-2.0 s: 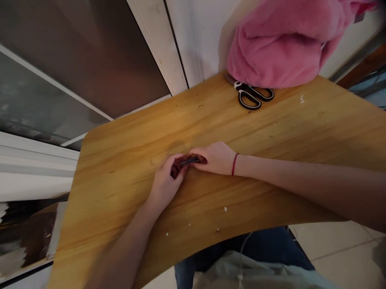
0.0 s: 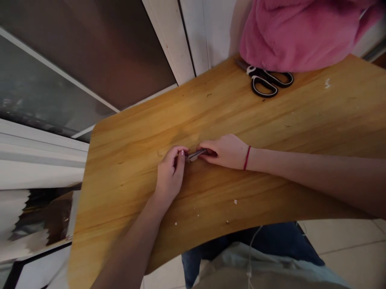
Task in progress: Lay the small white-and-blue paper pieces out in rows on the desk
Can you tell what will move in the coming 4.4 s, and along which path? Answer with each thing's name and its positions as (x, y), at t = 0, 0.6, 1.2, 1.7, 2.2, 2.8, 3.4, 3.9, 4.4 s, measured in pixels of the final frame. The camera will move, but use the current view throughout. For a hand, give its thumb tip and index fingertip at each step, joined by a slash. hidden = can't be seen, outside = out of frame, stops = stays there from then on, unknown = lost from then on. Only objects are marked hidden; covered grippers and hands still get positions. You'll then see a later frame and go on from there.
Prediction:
left hand: (182, 152)/(189, 153) (183, 153)/(185, 150) (191, 154)/(195, 152) (195, 159)/(194, 156) (194, 159)/(193, 159) (194, 159)/(194, 159) (193, 158)/(193, 158) (193, 159)/(197, 156) (193, 160)/(193, 150)

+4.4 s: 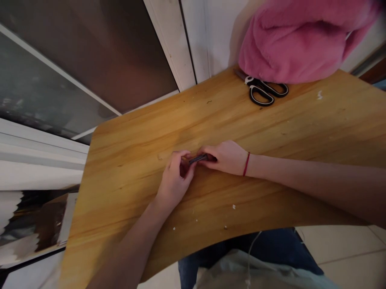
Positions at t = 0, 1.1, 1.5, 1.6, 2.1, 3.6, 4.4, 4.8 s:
stack of small paper pieces: (197, 158) (195, 158) (198, 162) (198, 162) (196, 161) (189, 163) (188, 164) (177, 159)
left hand: (193, 164)/(193, 154) (195, 162)/(192, 160) (200, 165)/(200, 158) (197, 162)/(202, 155) (198, 162)/(200, 153) (198, 162)/(198, 163) (198, 163)/(194, 164) (182, 153)/(187, 152)
right hand: (200, 161)/(198, 155) (200, 159)/(199, 156) (196, 159)/(194, 157) (196, 158)/(193, 156) (197, 155)/(190, 156) (197, 159)/(198, 160) (197, 158)/(200, 159) (210, 127)/(210, 127)

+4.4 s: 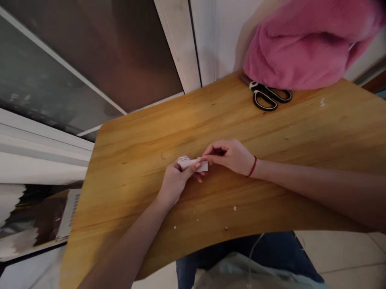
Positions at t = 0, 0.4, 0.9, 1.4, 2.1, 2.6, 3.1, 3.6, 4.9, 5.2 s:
stack of small paper pieces: (192, 164) (181, 158) (182, 161) (182, 164) (181, 163) (181, 159) (186, 156) (204, 147) (217, 142) (216, 145)
white-and-blue paper piece: hidden hidden (195, 160) (211, 129) (201, 137) (202, 134) stops
left hand: (202, 163)/(198, 165) (187, 153)/(191, 152) (197, 157)/(197, 167) (189, 154)/(194, 162) (183, 152)/(191, 155) (186, 159)/(188, 149) (187, 151)/(193, 144) (208, 143)/(213, 139) (208, 118)/(209, 120) (204, 121)/(204, 121)
right hand: (201, 158)/(204, 160) (214, 129)/(214, 129) (201, 163)/(202, 159) (210, 134)/(210, 132) (213, 146)/(203, 144) (213, 145)/(203, 140) (201, 160)/(197, 159) (206, 149)/(202, 153) (213, 144)/(216, 148) (212, 147)/(215, 151)

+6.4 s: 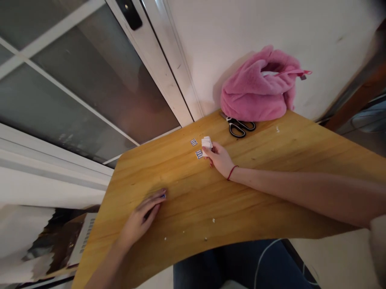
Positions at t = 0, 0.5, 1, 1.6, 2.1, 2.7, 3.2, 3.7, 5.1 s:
stack of small paper pieces: (207, 146) (209, 144) (204, 145) (201, 151) (198, 151) (205, 146) stops
white-and-blue paper piece: (199, 154) (200, 152) (183, 163) stops
white-and-blue paper piece: hidden hidden hidden hidden hidden (193, 150) (192, 151) hidden (185, 150)
left hand: (157, 205)/(166, 197) (207, 165)/(206, 154) (182, 159)/(184, 156) (199, 152)/(194, 154) (195, 149)/(195, 150) (197, 155)/(193, 158) (196, 154)/(196, 158) (172, 153)/(171, 157) (183, 153)/(186, 149)
right hand: (202, 148)/(205, 150) (206, 143)/(209, 147) (199, 148)/(199, 145) (195, 158)/(196, 152) (197, 155)/(196, 154) (197, 153)/(201, 149) (198, 154)/(201, 152) (198, 153)/(205, 152) (198, 153)/(205, 153)

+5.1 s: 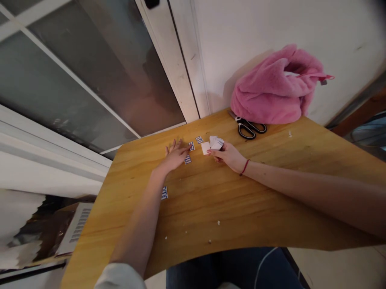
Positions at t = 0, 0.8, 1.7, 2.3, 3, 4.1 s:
white-and-blue paper piece: hidden hidden (203, 150) (158, 152) (158, 155) (160, 155)
left hand: (187, 150)/(191, 145) (202, 155)/(204, 145) (203, 149)/(198, 149) (156, 154)/(155, 155) (159, 157)/(158, 157) (214, 185)/(221, 183)
right hand: (206, 151)/(212, 151) (206, 151)/(213, 154) (206, 151)/(213, 154) (206, 151)/(213, 151) (206, 151)/(212, 153) (210, 144)/(215, 146)

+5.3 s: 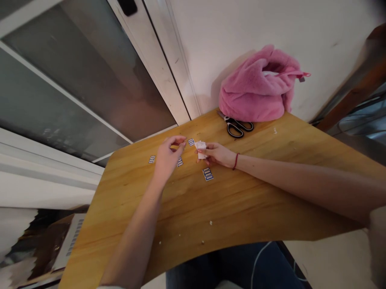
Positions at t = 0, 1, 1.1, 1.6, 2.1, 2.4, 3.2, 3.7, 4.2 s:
white-and-blue paper piece: hidden hidden hidden hidden hidden (194, 154) (192, 155) (173, 149) (173, 151)
left hand: (186, 144)/(187, 140) (193, 152)/(194, 150) (193, 152)/(194, 150) (194, 152)/(194, 151) (196, 154)/(194, 151) (194, 154)/(192, 150) (189, 156)/(189, 153) (169, 150)/(172, 150) (172, 153)/(173, 150)

